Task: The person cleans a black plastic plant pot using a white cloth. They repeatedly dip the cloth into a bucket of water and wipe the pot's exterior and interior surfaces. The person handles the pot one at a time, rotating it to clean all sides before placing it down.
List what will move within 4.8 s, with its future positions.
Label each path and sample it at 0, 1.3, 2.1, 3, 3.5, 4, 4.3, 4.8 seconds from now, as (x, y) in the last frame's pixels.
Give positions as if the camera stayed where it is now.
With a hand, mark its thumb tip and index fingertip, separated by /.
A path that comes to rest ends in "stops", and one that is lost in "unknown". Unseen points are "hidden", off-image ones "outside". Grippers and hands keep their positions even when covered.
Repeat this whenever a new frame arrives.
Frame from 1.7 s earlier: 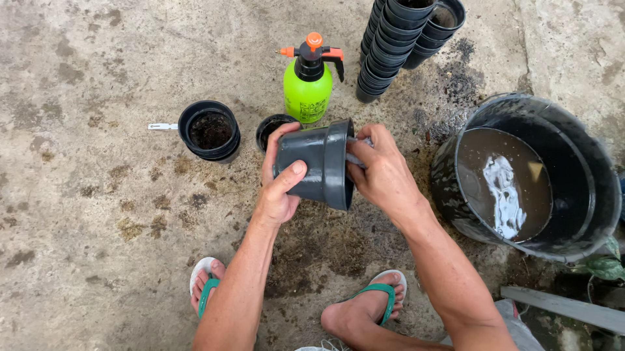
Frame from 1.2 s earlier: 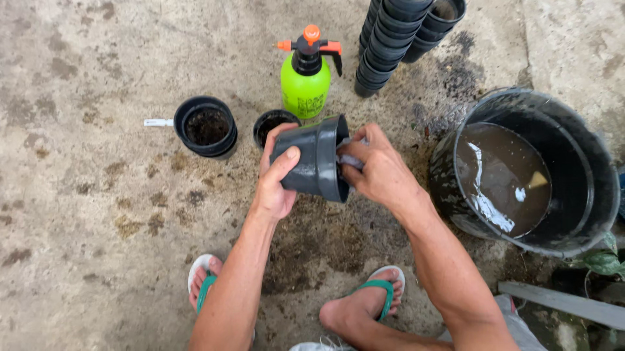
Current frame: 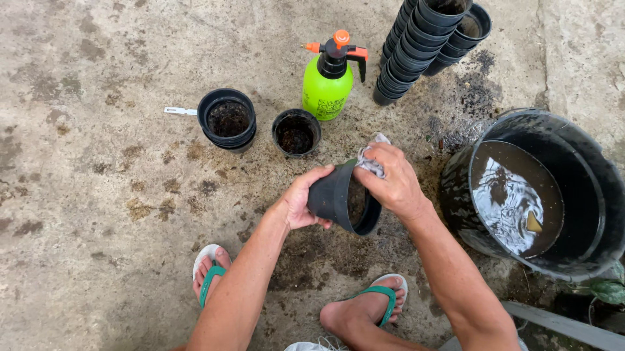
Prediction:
black plastic plant pot: (344, 198) (329, 165) (342, 176) (332, 173) (338, 175) (323, 173) (328, 177) (304, 158)
white cleaning cloth: (372, 156) (375, 147) (376, 153) (352, 164) (326, 187) (353, 192) (375, 145) (344, 201)
left hand: (327, 165)/(343, 182) (291, 146)/(326, 146) (309, 153)/(336, 158) (300, 159)/(331, 157) (302, 160)/(328, 151) (290, 149)/(309, 140) (301, 152)/(317, 137) (270, 147)/(283, 123)
right hand: (364, 178)/(359, 170) (368, 149)/(373, 130) (367, 155)/(375, 144) (345, 164)/(353, 152) (326, 168)/(321, 163) (355, 199)/(348, 191) (358, 164)/(350, 147) (345, 191)/(340, 191)

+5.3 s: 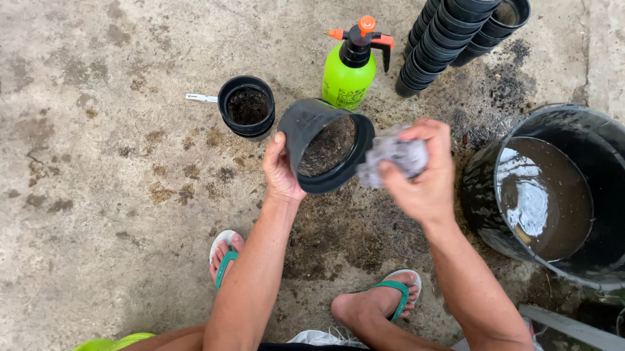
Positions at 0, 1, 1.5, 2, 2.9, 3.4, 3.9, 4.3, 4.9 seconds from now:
black plastic plant pot: (325, 147) (334, 138) (352, 138) (364, 135) (346, 146) (369, 132) (374, 130) (362, 126) (332, 113)
white cleaning cloth: (394, 158) (339, 182) (413, 161) (411, 174) (406, 194) (424, 183) (435, 140) (419, 123) (369, 159)
left hand: (279, 136)/(304, 122) (292, 131)/(323, 122) (308, 120)/(352, 114) (309, 122)/(347, 117) (318, 133)/(350, 129) (315, 126)/(369, 129) (342, 146)/(368, 135) (363, 151)/(346, 127) (318, 136)/(319, 121)
right hand: (387, 163)/(403, 141) (344, 172)/(338, 160) (404, 137)/(404, 125) (405, 138)/(404, 139) (393, 166)/(399, 166) (422, 136)/(416, 142) (475, 112)/(451, 114) (404, 142)/(424, 117) (395, 160)/(388, 147)

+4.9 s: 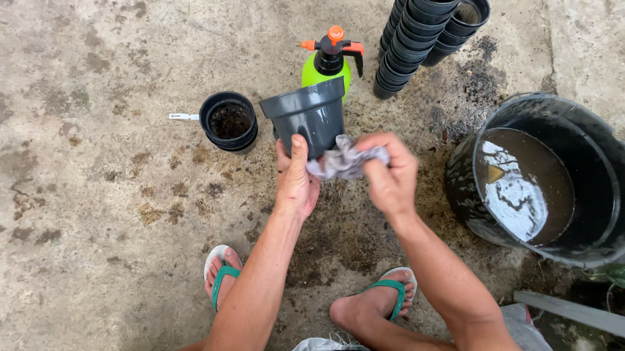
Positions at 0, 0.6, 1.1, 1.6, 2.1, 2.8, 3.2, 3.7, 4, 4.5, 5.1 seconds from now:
black plastic plant pot: (306, 118) (327, 124) (345, 126) (333, 126) (342, 121) (349, 131) (352, 145) (332, 118) stops
white cleaning cloth: (345, 160) (379, 115) (317, 138) (355, 119) (322, 157) (351, 144) (350, 144) (331, 165) (338, 153) (350, 151) (367, 123)
left hand: (293, 141)/(295, 127) (349, 155)/(301, 121) (343, 163)/(302, 131) (357, 160)/(287, 127) (345, 167)/(291, 132) (363, 176)/(322, 145) (366, 182)/(321, 145) (342, 166)/(271, 135) (344, 163)/(267, 135) (334, 159)/(264, 132) (311, 143)/(312, 129)
right hand: (370, 158)/(361, 147) (375, 134)/(388, 115) (317, 181)/(308, 164) (373, 137)/(384, 119) (323, 185)/(314, 170) (352, 147)/(352, 126) (350, 143)/(355, 123) (331, 175)/(333, 156) (352, 155)/(353, 139) (362, 148)/(364, 135) (351, 150)/(372, 117)

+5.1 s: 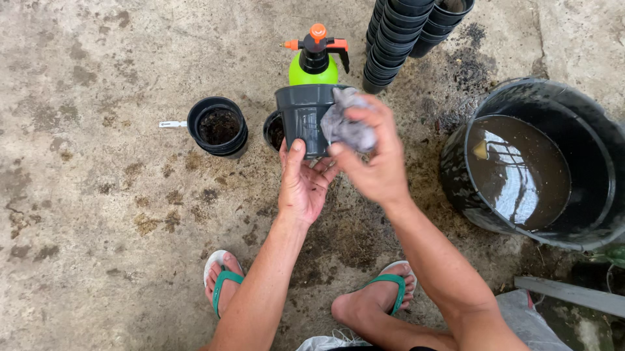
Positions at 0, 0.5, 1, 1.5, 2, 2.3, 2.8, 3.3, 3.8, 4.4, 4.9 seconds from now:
black plastic plant pot: (311, 120) (275, 106) (290, 116) (291, 119) (294, 114) (287, 120) (286, 118) (287, 118) (288, 116) (298, 116) (286, 112)
white cleaning cloth: (348, 121) (351, 145) (367, 133) (339, 144) (333, 142) (317, 155) (340, 146) (344, 146) (332, 152) stops
left hand: (296, 144)/(298, 130) (251, 134)/(289, 124) (276, 134)/(313, 125) (288, 141)/(313, 131) (290, 142)/(320, 132) (276, 139)/(314, 133) (280, 141)/(313, 129) (284, 142)/(306, 128) (282, 141)/(310, 128) (293, 140)/(328, 133) (278, 134)/(307, 124)
right hand: (335, 148)/(352, 115) (345, 144)/(348, 125) (357, 133)/(364, 109) (331, 155)/(332, 140) (326, 152)/(330, 137) (320, 188)/(308, 171) (338, 151)/(338, 135) (343, 145)/(346, 129) (329, 157)/(330, 142) (322, 160)/(324, 149) (331, 179)/(323, 168)

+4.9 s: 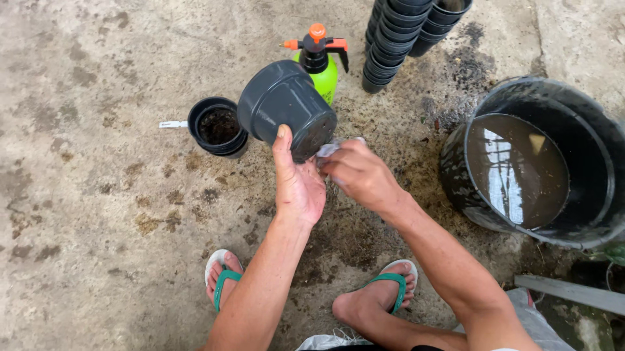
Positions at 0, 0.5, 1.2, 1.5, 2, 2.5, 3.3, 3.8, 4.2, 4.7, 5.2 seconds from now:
black plastic plant pot: (287, 110) (287, 114) (298, 115) (292, 116) (295, 113) (293, 111) (291, 109) (282, 108) (291, 112) (296, 112) (297, 121)
white cleaning cloth: (330, 150) (330, 153) (324, 174) (323, 169) (320, 155) (317, 175) (322, 168) (359, 143) (335, 160) (350, 143) (352, 146)
left hand: (280, 133)/(308, 123) (288, 143)/(313, 130) (292, 142)/(321, 136) (284, 139)/(319, 135) (283, 136)/(323, 127) (284, 141)/(324, 131) (283, 146)/(318, 132) (275, 146)/(307, 124) (299, 152)/(325, 128) (301, 144)/(320, 126) (305, 148)/(324, 134)
right hand: (333, 178)/(325, 167) (322, 163)/(324, 151) (312, 176)/(310, 166) (315, 166)/(316, 157) (313, 168)/(321, 140) (314, 178)/(314, 162) (314, 168)/(316, 154) (352, 137)/(357, 134) (333, 149)/(335, 142) (344, 134)/(349, 132) (346, 133)/(352, 131)

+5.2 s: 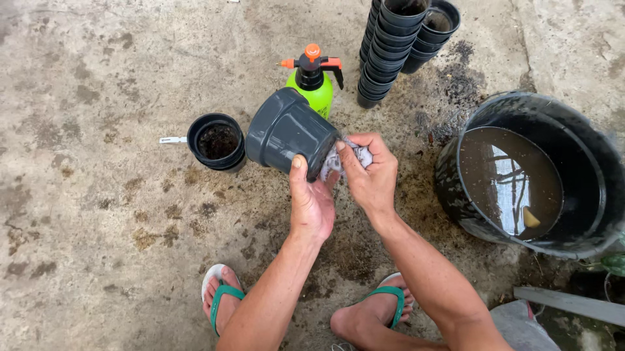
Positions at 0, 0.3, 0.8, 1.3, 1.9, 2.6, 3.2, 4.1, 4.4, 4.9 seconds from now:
black plastic plant pot: (292, 134) (293, 132) (296, 128) (294, 125) (289, 126) (282, 124) (307, 136) (302, 135) (309, 141) (303, 162)
white cleaning cloth: (346, 157) (344, 157) (341, 166) (323, 180) (326, 173) (380, 149) (390, 138) (318, 169) (362, 178) (407, 143)
left hand: (299, 159)/(318, 145) (298, 158)/(323, 147) (297, 156)/(322, 145) (293, 153)/(326, 145) (283, 152)/(318, 139) (277, 150)/(307, 137) (300, 164)/(325, 146) (299, 169)/(292, 141) (286, 189)/(278, 138) (250, 169)/(288, 148)
right hand: (339, 145)/(345, 142) (334, 152)/(339, 146) (335, 159)/(338, 153) (319, 167)/(322, 160) (325, 163)/(327, 157) (378, 139)/(388, 131) (423, 132)/(403, 106) (318, 183)/(321, 149) (381, 165)/(370, 151) (444, 139)/(423, 110)

